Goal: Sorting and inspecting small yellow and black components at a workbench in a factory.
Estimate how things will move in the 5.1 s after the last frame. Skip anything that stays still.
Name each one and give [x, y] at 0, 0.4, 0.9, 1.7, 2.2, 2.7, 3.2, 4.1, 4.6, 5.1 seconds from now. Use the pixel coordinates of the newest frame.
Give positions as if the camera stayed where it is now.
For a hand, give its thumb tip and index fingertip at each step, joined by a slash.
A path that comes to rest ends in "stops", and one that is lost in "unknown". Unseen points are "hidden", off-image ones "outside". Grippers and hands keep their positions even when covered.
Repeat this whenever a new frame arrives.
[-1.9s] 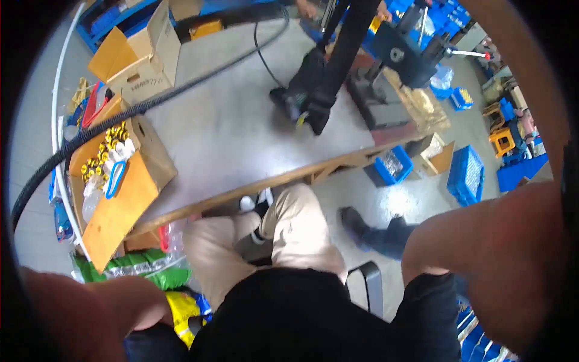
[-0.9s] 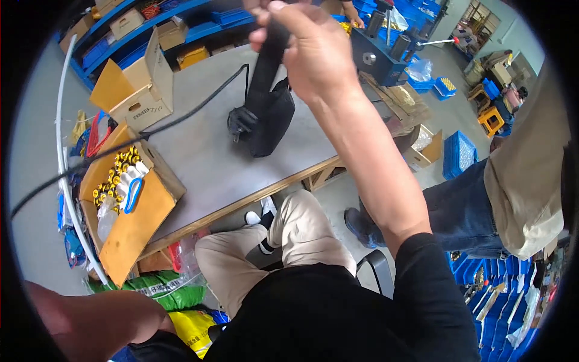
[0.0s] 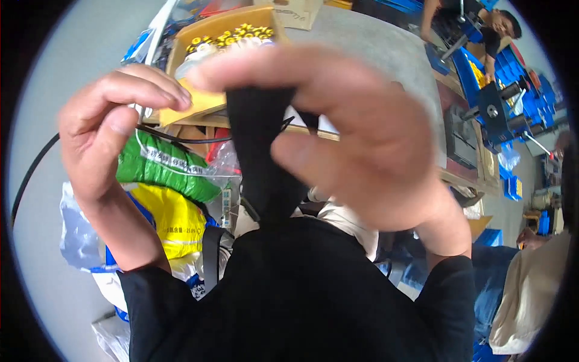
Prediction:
black pouch with strap: [273, 186] [190, 194] [179, 215] [232, 285] [234, 295] [231, 304] [231, 304] hidden hidden hidden
left hand: [136, 117]/[165, 104] [170, 210]/[175, 156] [159, 212]/[143, 208] [216, 284]/[218, 278] [217, 288]/[215, 288] [216, 268]/[209, 262] [190, 252]/[195, 251] [259, 202]/[262, 200] [213, 253]/[215, 250] [205, 281]/[203, 286]
right hand: [279, 146]/[233, 80] [208, 209]/[158, 169] [209, 170]/[203, 159] [244, 265]/[229, 261] [244, 259]/[235, 255] [257, 223]/[250, 221] [265, 185]/[257, 185] [278, 227]/[275, 222] [289, 230]/[285, 226] [306, 199]/[302, 195]

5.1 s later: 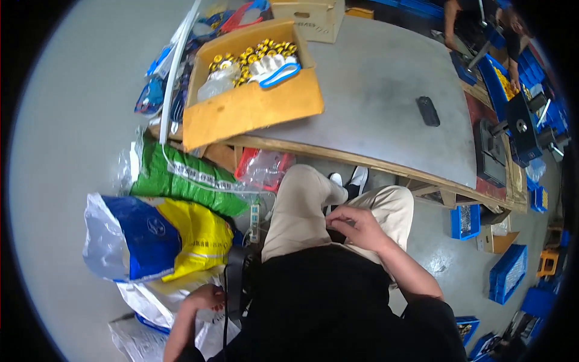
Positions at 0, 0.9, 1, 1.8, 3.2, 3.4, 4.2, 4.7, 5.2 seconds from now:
white work glove with blue cuff: [274, 70] [274, 70] [274, 70] [274, 70] [274, 70] [274, 70] [249, 70] [348, 41] [348, 199]
right hand: [331, 224]/[326, 220] [358, 247]/[353, 242] [355, 250]/[351, 245] [333, 254]/[329, 247] [320, 245]/[314, 241] [312, 243]/[306, 239] [265, 72]/[264, 66] [391, 60]/[396, 58] [347, 204]/[349, 203]

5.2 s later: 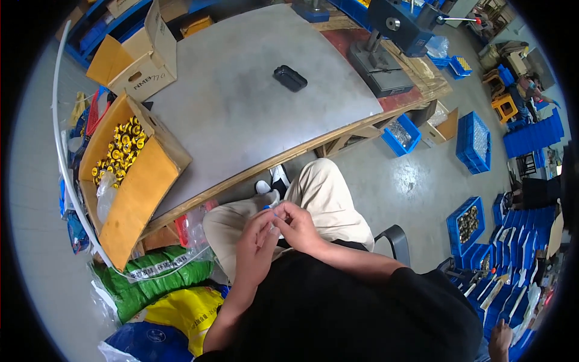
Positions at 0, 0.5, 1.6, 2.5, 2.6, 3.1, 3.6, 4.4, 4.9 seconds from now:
white work glove with blue cuff: [270, 212] [257, 200] [253, 210] hidden hidden hidden hidden hidden hidden
small black case: [290, 78] [290, 78] [290, 78] [283, 78] [295, 75] [264, 178] [229, 248] [206, 260] [111, 263]
left hand: [278, 233]/[275, 213] [257, 207]/[257, 192] [281, 187]/[269, 147] [220, 150]/[218, 149] [226, 148]/[224, 145] [243, 196]/[232, 181] [235, 261]/[224, 249] [213, 271]/[214, 263] [117, 274]/[121, 266]
right hand: [273, 216]/[274, 214] [269, 228]/[272, 227] [259, 284]/[260, 278] [282, 99]/[286, 87] [294, 93]/[296, 88] [285, 169]/[292, 164] [240, 224]/[237, 220] [215, 236]/[209, 226] [253, 227]/[249, 226]

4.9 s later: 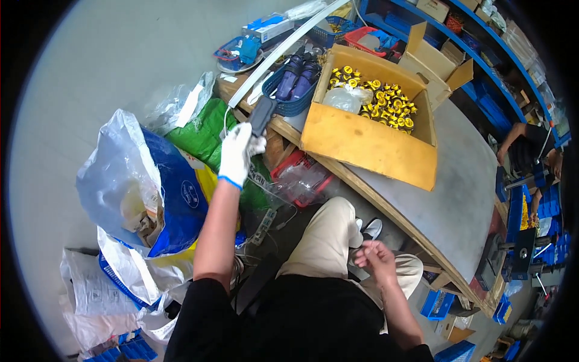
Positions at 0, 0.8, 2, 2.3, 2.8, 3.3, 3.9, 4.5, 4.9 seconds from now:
small black case: [261, 115] [273, 94] hidden hidden [284, 90] [284, 90] [284, 90] [284, 90] hidden
knotted clear plastic bag: [344, 99] [344, 99] [344, 99] [344, 99] [344, 99] [344, 99] [337, 104] [343, 85] [490, 101]
left hand: [247, 124]/[255, 126] [260, 82]/[259, 87] [302, 83]/[303, 83] [356, 87]/[340, 68] [297, 118]/[300, 91] [311, 137]/[317, 117] [315, 141]/[324, 120] [313, 145]/[323, 119] [313, 86]/[309, 73]
right hand: [367, 249]/[363, 244] [361, 264]/[358, 260] [381, 253]/[380, 250] [378, 265]/[378, 260] [413, 215]/[419, 204] [394, 104]/[392, 96] [355, 99]/[337, 92] [357, 88]/[346, 70] [487, 107]/[498, 105]

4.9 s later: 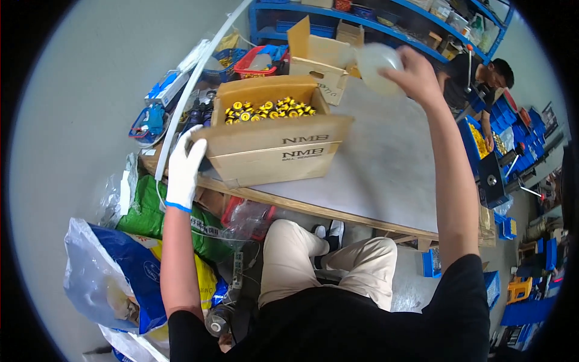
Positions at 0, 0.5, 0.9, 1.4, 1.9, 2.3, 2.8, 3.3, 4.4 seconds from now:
cardboard box of yellow and black components: [274, 131] [267, 135] [260, 133] [267, 135] [264, 135] [259, 136] [280, 127] [289, 108] [298, 116]
knotted clear plastic bag: [378, 68] [400, 200] [399, 202] [403, 208] [411, 208] [410, 211] [413, 210] stops
left hand: [206, 141]/[201, 129] [234, 109]/[217, 92] [214, 93]/[199, 76] [219, 113]/[207, 105] [219, 110]/[219, 117] [213, 112]/[217, 120] [233, 83]/[233, 82] [268, 54]/[260, 45] [349, 88]/[343, 82]
right hand: [381, 74]/[394, 66] [405, 198]/[407, 196] [408, 199]/[401, 199] [396, 171]/[399, 163] [400, 186]/[403, 178] [402, 185]/[406, 185] [377, 164]/[385, 153] [322, 143]/[335, 127] [319, 173]/[335, 141]

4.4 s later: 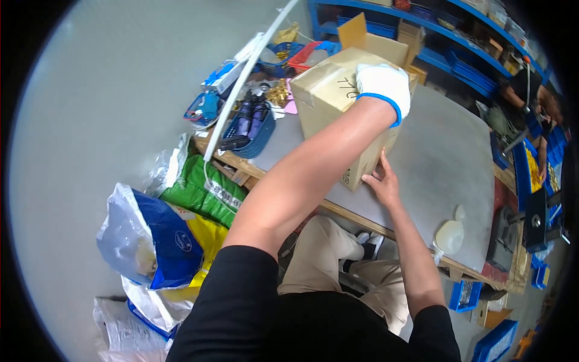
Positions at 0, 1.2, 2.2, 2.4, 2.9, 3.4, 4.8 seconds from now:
cardboard box of yellow and black components: [348, 116] [332, 109] [368, 113] [381, 115] [387, 117] [396, 110] [405, 97]
empty open cardboard box: [380, 47] [380, 47] [380, 47] [380, 47] [380, 47] [380, 47] [399, 48]
left hand: [397, 92]/[392, 85] [381, 84]/[366, 62] [389, 114]/[406, 84] [396, 124]/[414, 96] [416, 113]/[427, 90] [422, 109]/[430, 87] [421, 118]/[429, 89]
right hand: [361, 177]/[383, 147] [348, 162]/[371, 139] [346, 166]/[369, 161] [350, 166]/[372, 167] [355, 161]/[378, 163] [364, 157]/[385, 159] [431, 62]/[431, 65]

